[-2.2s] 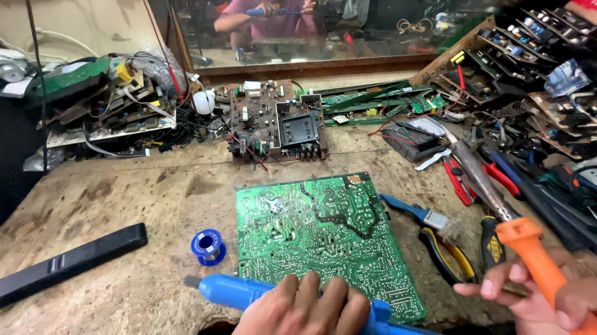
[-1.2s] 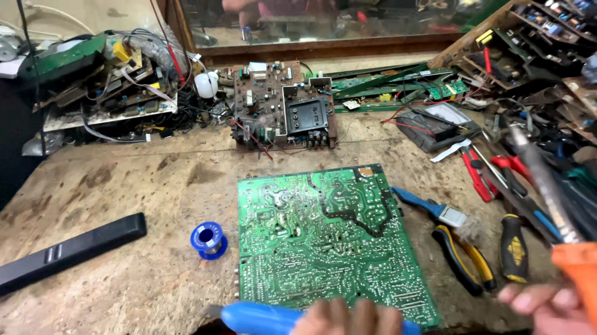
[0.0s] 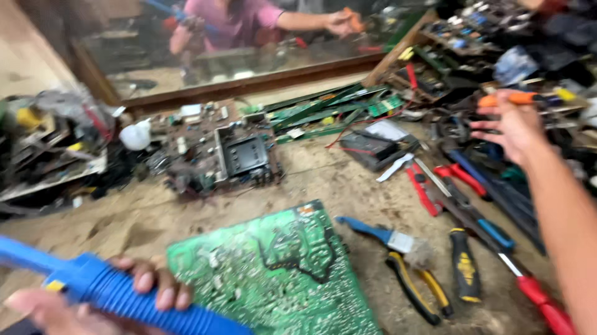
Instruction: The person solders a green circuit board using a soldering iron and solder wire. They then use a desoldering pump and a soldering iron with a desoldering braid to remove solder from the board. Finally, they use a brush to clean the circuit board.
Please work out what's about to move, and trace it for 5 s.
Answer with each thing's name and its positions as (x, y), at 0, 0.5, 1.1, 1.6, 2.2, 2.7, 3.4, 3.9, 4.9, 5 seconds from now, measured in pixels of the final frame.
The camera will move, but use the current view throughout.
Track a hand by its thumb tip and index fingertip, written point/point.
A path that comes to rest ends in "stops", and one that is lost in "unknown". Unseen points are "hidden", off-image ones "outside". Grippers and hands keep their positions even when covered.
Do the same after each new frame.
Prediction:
orange-handled soldering iron: (499, 100) hidden hidden hidden (478, 123) stops
blue desoldering pump barrel: (163, 307) (157, 328) outside (176, 304) (314, 327) outside outside outside outside outside
spring-loaded pump plunger with yellow cap: (47, 264) (39, 266) (46, 293) (24, 279) (191, 319) outside outside outside outside outside
left hand: (18, 308)/(124, 265) (18, 297)/(99, 275) (68, 289)/(146, 293) (81, 272)/(145, 280) outside/(244, 326) outside outside outside outside outside
right hand: (500, 93)/(490, 98) (462, 130)/(456, 117) outside outside/(202, 328) outside/(295, 306) outside outside outside outside outside

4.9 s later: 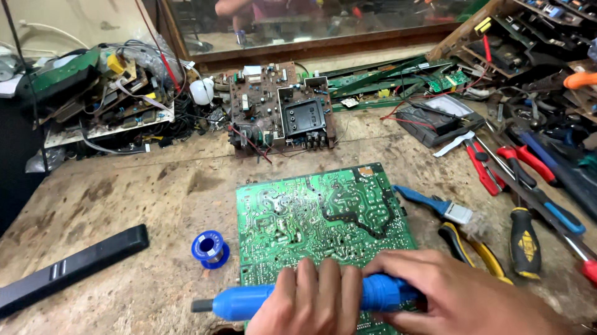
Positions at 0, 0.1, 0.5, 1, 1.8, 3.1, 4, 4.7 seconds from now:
blue desoldering pump barrel: (285, 301) (281, 301) (297, 312) outside (271, 328) outside (249, 150) (219, 249)
spring-loaded pump plunger with yellow cap: (420, 288) (427, 295) (420, 302) (410, 319) (439, 321) (456, 331) (508, 221) (504, 230)
left hand: (354, 262)/(337, 295) (343, 258)/(335, 288) (311, 299)/(305, 317) (302, 329)/(294, 327) outside/(320, 326) outside/(324, 322) (240, 184)/(313, 191) (249, 243)/(228, 242)
right hand: (378, 318)/(367, 289) (375, 325)/(361, 281) (364, 303)/(350, 294) outside/(330, 312) outside/(356, 296) outside/(388, 321) (475, 229)/(487, 214) (467, 240)/(471, 228)

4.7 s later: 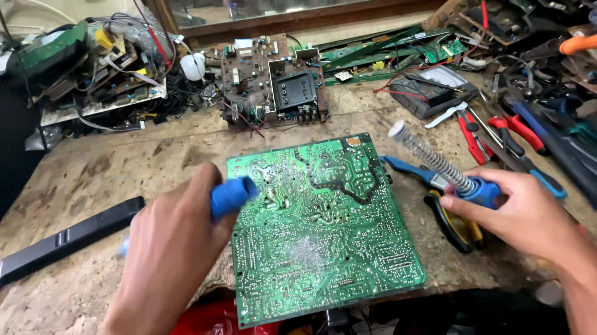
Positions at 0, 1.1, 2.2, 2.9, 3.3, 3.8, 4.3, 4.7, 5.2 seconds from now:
blue desoldering pump barrel: (205, 208) (205, 210) outside (185, 321) (167, 327) (176, 232) (220, 197) (82, 301) (80, 258)
spring-loaded pump plunger with yellow cap: (478, 191) (422, 184) (580, 307) (521, 261) (517, 260) (524, 191) (413, 172) (454, 174) (454, 184)
large green circuit board: (319, 223) (317, 231) (383, 312) (351, 252) (342, 245) (340, 188) (325, 212) (333, 209) (333, 209)
left hand: (234, 204)/(213, 202) (235, 221)/(217, 228) outside (184, 327)/(189, 334) outside/(191, 328) (195, 237)/(204, 236) (245, 212)/(223, 217) (139, 285)/(127, 272) (139, 276)/(173, 245)
right hand: (443, 201)/(449, 190) (386, 182)/(394, 189) (511, 289)/(555, 290) (463, 252)/(510, 236) (459, 246)/(492, 238) (459, 192)/(490, 147) (383, 193)/(401, 151) (420, 171)/(435, 147) (425, 184)/(431, 165)

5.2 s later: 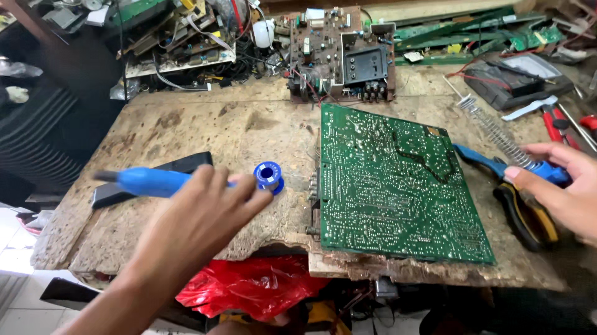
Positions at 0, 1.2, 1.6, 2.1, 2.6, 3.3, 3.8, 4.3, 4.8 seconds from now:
blue desoldering pump barrel: (182, 184) (107, 167) (188, 176) (287, 116) (275, 122) (267, 127) (265, 128) (266, 120) (233, 124)
spring-loaded pump plunger with yellow cap: (546, 173) (554, 183) (551, 182) (521, 214) (486, 251) (465, 248) (459, 252) (449, 251) (469, 251)
left hand: (224, 211)/(256, 188) (177, 205)/(192, 193) (188, 207)/(234, 189) (312, 127)/(294, 87) (238, 75)/(246, 87) (226, 88)/(244, 97) (221, 90)/(237, 96) (213, 72)/(235, 78) (183, 86)/(203, 92)
right hand: (510, 170)/(519, 151) (518, 186)/(519, 162) (517, 185)/(516, 161) (533, 176)/(528, 159) (459, 248)/(448, 214) (445, 244)/(427, 217) (439, 242)/(429, 216) (428, 246)/(417, 222) (445, 246)/(434, 221)

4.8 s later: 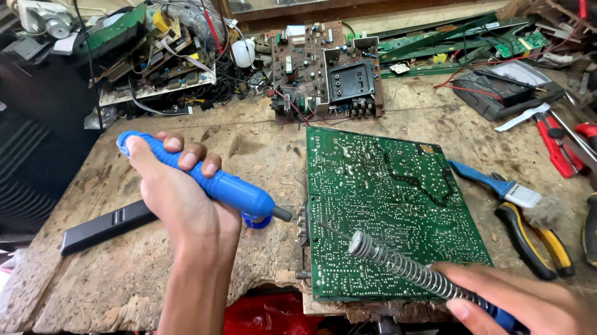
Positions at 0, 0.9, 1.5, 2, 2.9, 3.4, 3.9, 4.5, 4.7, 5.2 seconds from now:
blue desoldering pump barrel: (201, 174) (220, 179) (194, 180) (214, 180) (200, 179) (239, 187) (211, 180) (226, 182) (224, 176) (232, 154)
spring-loaded pump plunger with yellow cap: (485, 309) (456, 315) (489, 317) (479, 319) (466, 310) (453, 320) (495, 321) (502, 325) (536, 281) (518, 169)
left hand: (135, 138)/(161, 142) (150, 136)/(178, 141) (128, 147)/(156, 149) (151, 143)/(176, 149) (127, 148)/(158, 150) (176, 136)/(206, 147) (143, 146)/(173, 149) (166, 143)/(194, 149) (153, 142)/(180, 148) (232, 133)/(178, 125)
right hand: (455, 301)/(440, 270) (443, 305)/(419, 278) (460, 311)/(434, 274) (448, 304)/(427, 274) (437, 302)/(430, 267) (425, 315)/(411, 284) (458, 313)/(437, 284) (466, 319)/(434, 279) (488, 278)/(475, 236) (517, 172)/(543, 142)

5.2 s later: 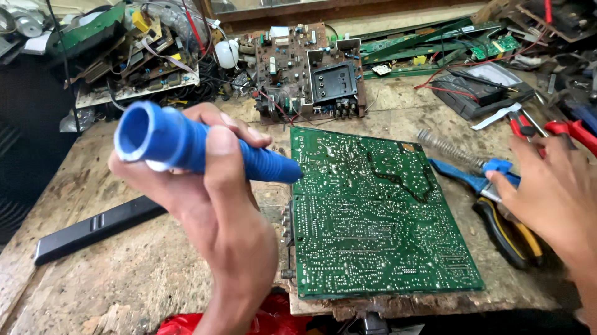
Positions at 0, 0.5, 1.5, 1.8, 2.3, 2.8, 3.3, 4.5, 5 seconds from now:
blue desoldering pump barrel: (215, 152) (555, 202) outside (573, 209) (503, 210) (499, 254) (334, 186) (282, 168) (257, 171)
spring-loaded pump plunger with yellow cap: (494, 168) (513, 153) (513, 153) (513, 153) (513, 153) (513, 153) (513, 149) (549, 180) (521, 215)
large green circuit board: (378, 211) (378, 211) (354, 211) (356, 212) (358, 214) (364, 215) stops
left hand: (215, 130)/(160, 122) (482, 231)/(429, 184) (370, 257)/(357, 217) (377, 260)/(363, 218) (380, 250)/(374, 222) (512, 298)/(475, 229) (341, 171)/(311, 156) (266, 153)/(235, 143) (241, 158)/(189, 148)
right hand: (493, 172)/(516, 143) outside outside outside (499, 159)/(511, 201) (548, 182)/(515, 228) (503, 172)/(500, 163) (556, 206)/(570, 168) (520, 236)/(540, 203)

